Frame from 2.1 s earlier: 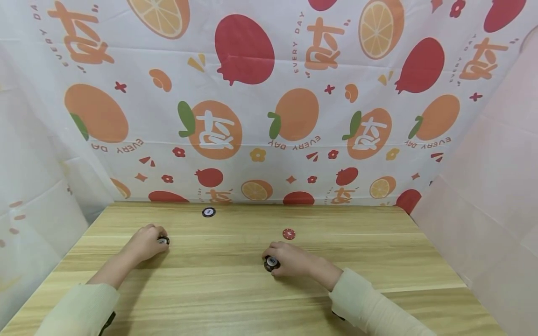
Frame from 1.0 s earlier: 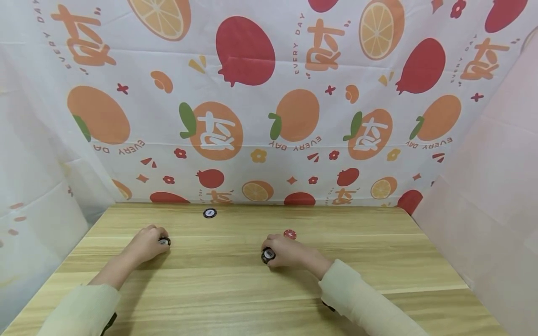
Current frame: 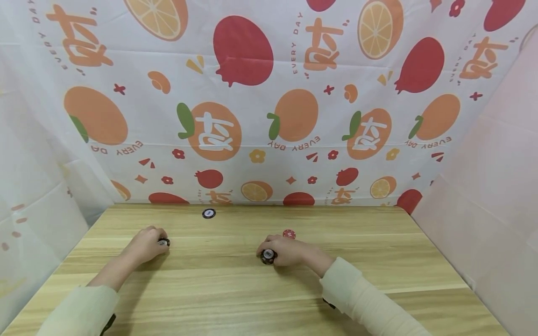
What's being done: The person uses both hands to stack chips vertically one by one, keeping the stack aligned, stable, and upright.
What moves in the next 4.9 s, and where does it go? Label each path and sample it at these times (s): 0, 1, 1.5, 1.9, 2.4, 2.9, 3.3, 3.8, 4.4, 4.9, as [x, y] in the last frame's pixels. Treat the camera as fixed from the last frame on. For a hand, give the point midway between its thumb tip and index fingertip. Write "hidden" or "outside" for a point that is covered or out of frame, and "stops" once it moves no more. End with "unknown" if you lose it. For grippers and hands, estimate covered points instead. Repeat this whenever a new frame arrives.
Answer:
black poker chip with white center: [163, 243] [171, 244] [214, 239] [252, 246] [268, 251] stops
left hand: [150, 245] [158, 246] [203, 243] [240, 248] [255, 253] [257, 253] stops
right hand: [251, 260] [252, 260] [253, 259] [262, 244] [269, 236] stops

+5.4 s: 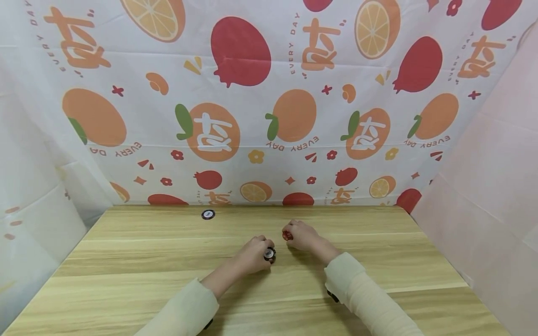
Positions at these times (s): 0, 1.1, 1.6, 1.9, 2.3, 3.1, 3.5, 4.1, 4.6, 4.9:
red poker chip: [288, 235] [287, 236] [280, 240] [270, 250] stops
dark purple poker chip: [208, 215] [208, 215] [208, 215] [212, 214] [211, 216] [210, 217] [210, 217] [225, 214] [243, 227] [247, 231]
left hand: [256, 258] [240, 244] [198, 216] [200, 215] [199, 217] [196, 221] [196, 220] [213, 216] [232, 227] [238, 233]
right hand: [270, 238] [271, 238] [262, 242] [253, 251] [250, 255] stops

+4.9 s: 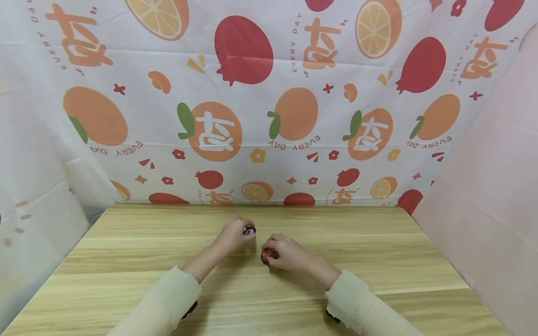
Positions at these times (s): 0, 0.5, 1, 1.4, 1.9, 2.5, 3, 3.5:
dark purple poker chip: [250, 231] [258, 239] [262, 240] [267, 245] [271, 250] [272, 251] [271, 252] hidden
left hand: [239, 233] [247, 242] [251, 241] [257, 242] [261, 247] stops
right hand: [250, 255] [251, 256] [253, 255] [261, 247] [265, 240] stops

